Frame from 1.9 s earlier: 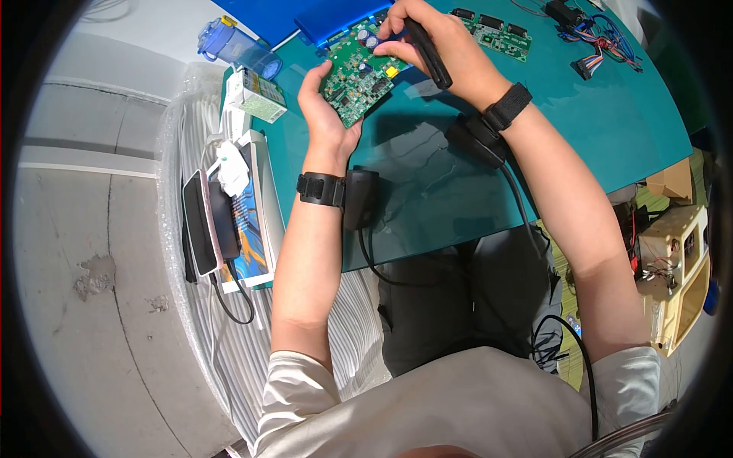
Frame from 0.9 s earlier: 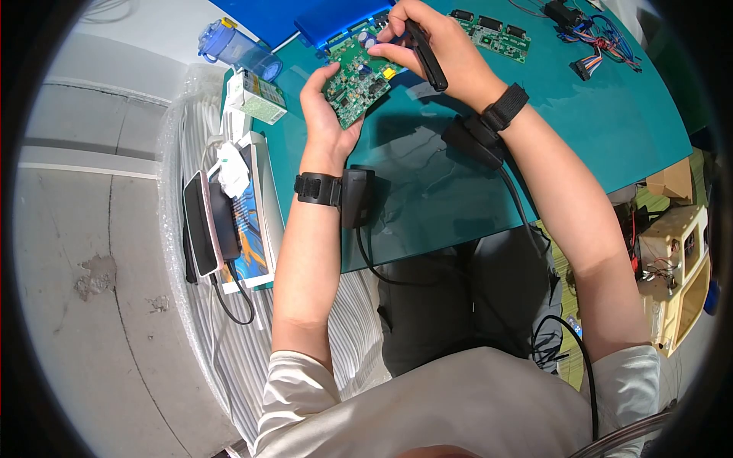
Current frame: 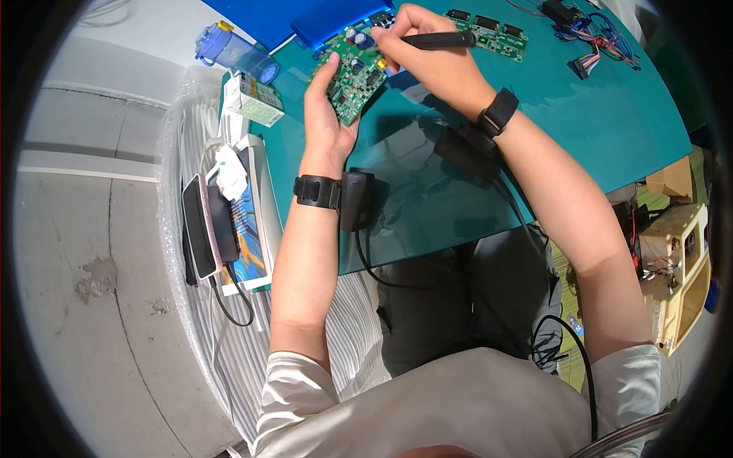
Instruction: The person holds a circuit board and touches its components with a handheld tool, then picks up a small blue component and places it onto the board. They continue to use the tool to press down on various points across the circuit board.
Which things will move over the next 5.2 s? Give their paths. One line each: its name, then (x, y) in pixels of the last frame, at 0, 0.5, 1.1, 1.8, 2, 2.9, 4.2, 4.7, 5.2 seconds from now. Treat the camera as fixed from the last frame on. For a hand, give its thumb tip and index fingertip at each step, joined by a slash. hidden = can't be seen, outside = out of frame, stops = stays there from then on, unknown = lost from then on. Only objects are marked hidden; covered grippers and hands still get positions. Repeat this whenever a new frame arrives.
left hand: (336, 53)/(342, 56) (349, 56)/(355, 54) (347, 53)/(354, 54) (350, 56)/(355, 57) (350, 56)/(355, 58) (350, 55)/(357, 58) (343, 56)/(353, 59) (330, 66)/(355, 62) (327, 67)/(352, 63)

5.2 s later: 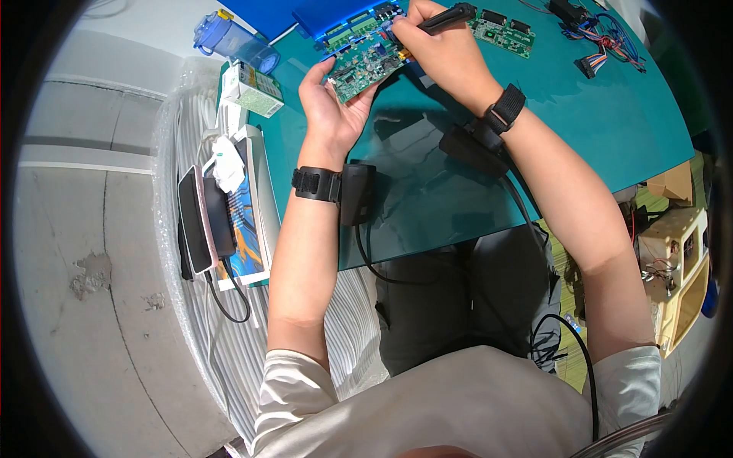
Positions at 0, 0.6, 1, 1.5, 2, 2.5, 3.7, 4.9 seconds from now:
green circuit board with capacitors: (366, 62) (363, 64) (361, 65) (352, 61) (347, 62) (349, 62) (351, 67) (352, 69)
black pen-shaped hand tool: (434, 23) (430, 26) (424, 26) (415, 31) (411, 32) (409, 34) (418, 28) (421, 29)
left hand: (330, 56)/(356, 53) (334, 54)/(353, 53) (328, 49)/(355, 44) (311, 44)/(328, 47) (313, 47)/(324, 52) (317, 49)/(329, 50) (303, 53)/(333, 40) (314, 55)/(345, 41)
right hand: (393, 25)/(408, 40) (389, 28)/(408, 42) (382, 29)/(407, 41) (367, 39)/(388, 48) (368, 38)/(396, 42) (370, 38)/(403, 43) (374, 24)/(403, 43) (379, 22)/(404, 43)

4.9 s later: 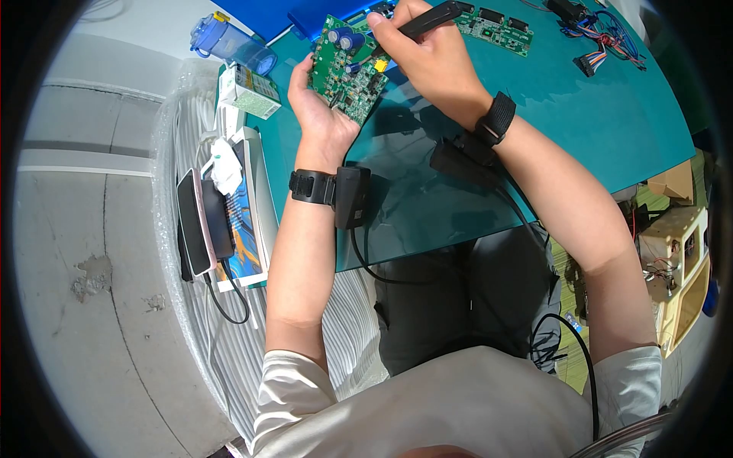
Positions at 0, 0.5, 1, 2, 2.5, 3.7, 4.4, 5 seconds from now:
right hand: (372, 22)/(398, 43) (377, 20)/(397, 41) (379, 22)/(399, 43) (376, 21)/(401, 43) (375, 22)/(400, 44) (374, 23)/(398, 45) (377, 19)/(396, 41) (392, 8)/(407, 33)

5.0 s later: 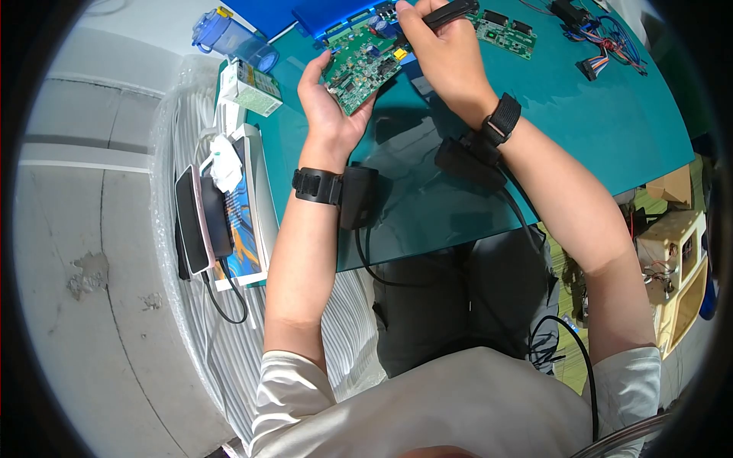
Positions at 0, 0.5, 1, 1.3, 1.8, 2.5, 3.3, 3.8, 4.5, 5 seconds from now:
green circuit board with capacitors: (362, 64) (365, 65) (362, 64) (359, 62) (357, 60) (359, 66) (352, 52) (362, 52) stops
black pen-shaped hand tool: (434, 21) (428, 23) (437, 18) (455, 19) (436, 23) (416, 42) (434, 20) (453, 17) stops
left hand: (327, 50)/(351, 52) (336, 46)/(352, 50) (331, 49)/(349, 51) (317, 50)/(339, 47) (319, 48)/(338, 40) (303, 50)/(342, 37) (304, 49)/(326, 40) (317, 50)/(333, 37) (316, 55)/(331, 41) (312, 55)/(329, 39)
right hand: (400, 7)/(415, 32) (396, 10)/(413, 37) outside/(415, 26) outside/(398, 12) (399, 1)/(388, 11) (379, 25)/(375, 19) (400, 2)/(390, 15) outside/(417, 15) outside/(408, 21) outside/(405, 21)

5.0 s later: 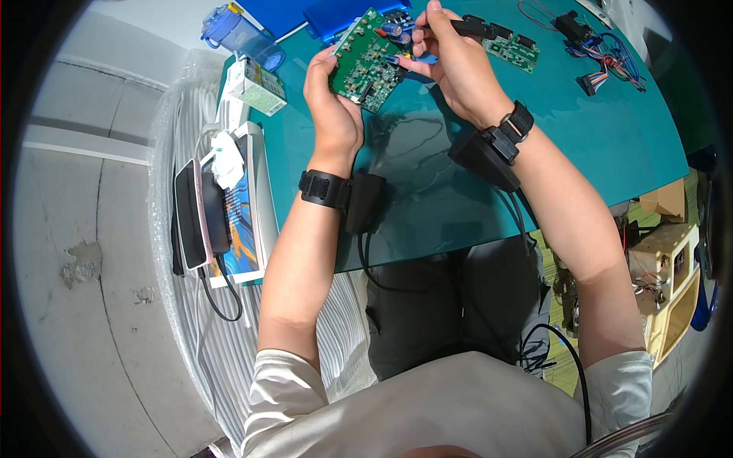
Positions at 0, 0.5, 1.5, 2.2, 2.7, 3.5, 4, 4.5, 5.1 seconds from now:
green circuit board with capacitors: (368, 61) (365, 62) (371, 63) (379, 62) (386, 68) (384, 69) (380, 68) (380, 71) (384, 80)
left hand: (322, 57)/(340, 43) (316, 58)/(336, 48) (323, 56)/(340, 46) (332, 54)/(345, 49) (334, 43)/(359, 42) (341, 41)/(361, 44) (381, 59)/(361, 50) (380, 63)/(359, 53) (387, 67)/(377, 55)
right hand: (433, 9)/(415, 30) (428, 5)/(421, 22) (434, 11)/(433, 32) (431, 12)/(440, 35) (434, 8)/(451, 32) (425, 18)/(439, 29) (429, 12)/(438, 34) (431, 20)/(433, 40) (428, 18)/(434, 41)

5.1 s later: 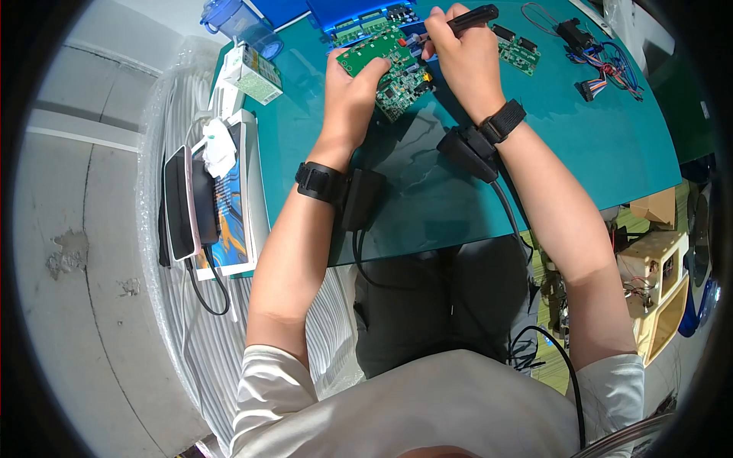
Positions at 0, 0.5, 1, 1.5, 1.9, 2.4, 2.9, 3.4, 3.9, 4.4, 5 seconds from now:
black pen-shaped hand tool: (457, 24) (446, 28) (443, 30) (455, 25) (447, 28) (456, 23) (461, 23) (468, 21) (459, 24) (452, 27) (445, 32)
right hand: (435, 14)/(439, 37) (414, 25)/(428, 42) (415, 27)/(428, 43) (436, 18)/(441, 38) (423, 24)/(439, 40) (432, 14)/(438, 40) (439, 8)/(441, 40) (453, 3)/(441, 38) (439, 9)/(438, 41) (419, 18)/(433, 44) (412, 25)/(425, 43)

